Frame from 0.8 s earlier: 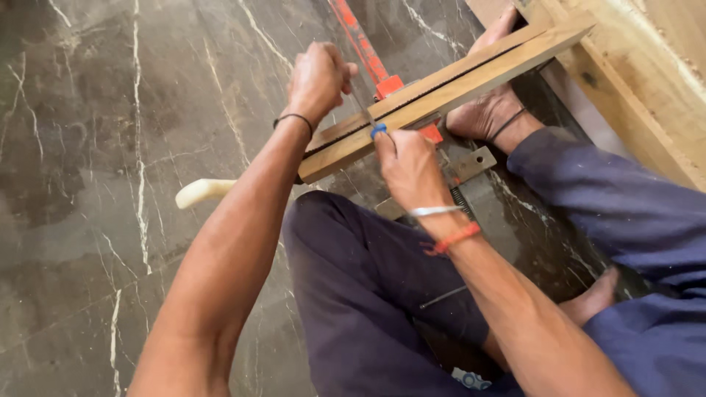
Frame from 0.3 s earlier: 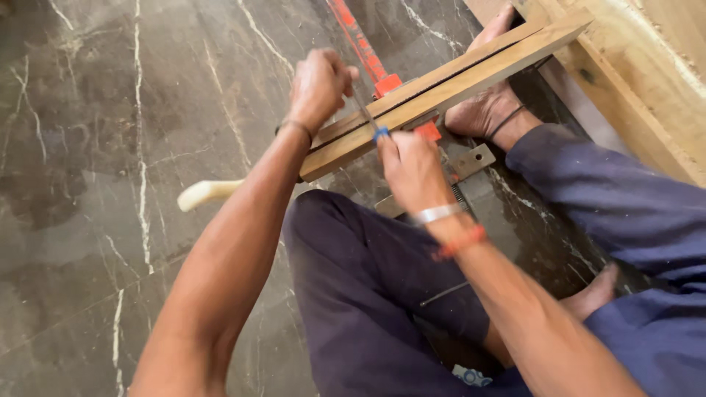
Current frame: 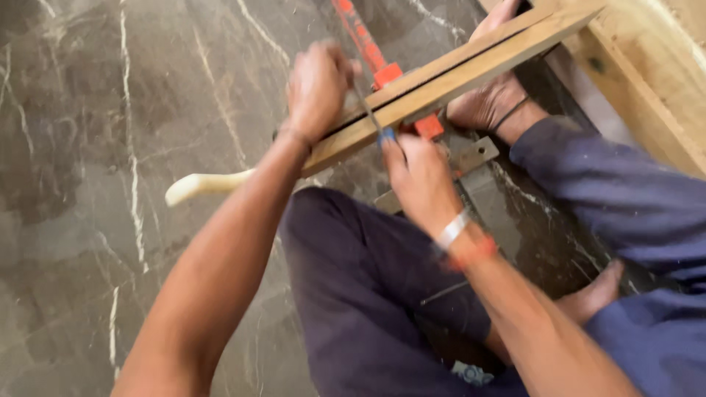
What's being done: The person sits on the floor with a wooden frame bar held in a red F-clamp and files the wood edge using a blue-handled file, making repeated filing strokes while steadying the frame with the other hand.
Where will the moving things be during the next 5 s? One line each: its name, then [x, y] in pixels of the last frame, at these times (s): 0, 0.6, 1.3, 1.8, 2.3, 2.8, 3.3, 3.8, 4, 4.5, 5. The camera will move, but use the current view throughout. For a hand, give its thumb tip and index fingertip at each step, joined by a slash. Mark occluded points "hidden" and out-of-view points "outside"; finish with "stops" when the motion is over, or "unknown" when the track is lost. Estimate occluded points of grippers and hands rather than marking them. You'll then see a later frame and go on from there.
blue-handled metal file: [377, 125] [373, 118] [392, 112] [393, 151] [395, 154] [392, 155] [388, 144] [381, 138] [364, 110] [375, 123] [384, 111]
left hand: [352, 66]/[343, 79] [349, 62]/[344, 77] [365, 46]/[351, 65] [369, 88]/[353, 95] [367, 89]/[354, 96] [367, 89]/[351, 95] [365, 87]/[349, 94] [355, 72]/[345, 88] [348, 55]/[339, 72] [356, 63]/[345, 79] [357, 47]/[344, 64]
right hand: [386, 142]/[394, 164] [382, 137]/[389, 158] [406, 136]/[398, 156] [403, 170]/[407, 189] [406, 173]/[411, 190] [400, 170]/[405, 188] [403, 161]/[403, 178] [394, 155]/[397, 167] [373, 125]/[380, 143] [385, 141]/[393, 158] [392, 126]/[395, 144]

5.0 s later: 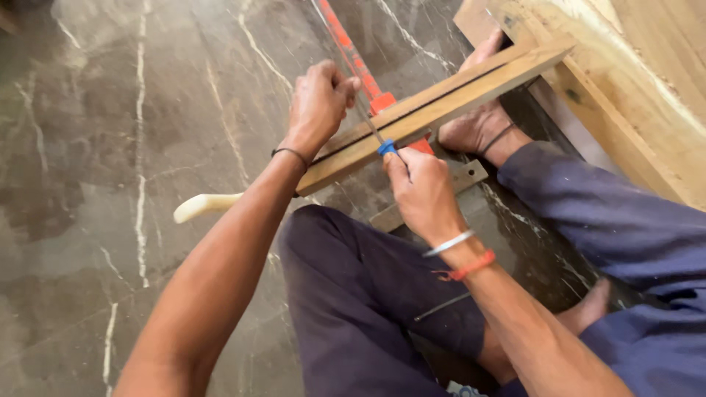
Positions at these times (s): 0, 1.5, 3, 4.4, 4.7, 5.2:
blue-handled metal file: [379, 137] [373, 158] [371, 156] [379, 165] [369, 149] [359, 132]
left hand: [355, 79]/[343, 94] [357, 106]/[341, 115] [355, 103]/[339, 111] [360, 111]/[344, 118] [354, 95]/[341, 106] [344, 84]/[333, 97]
right hand: [387, 150]/[389, 167] [381, 176]/[389, 194] [379, 173]/[387, 192] [389, 182]/[393, 200] [373, 159]/[382, 179] [365, 144]/[374, 164]

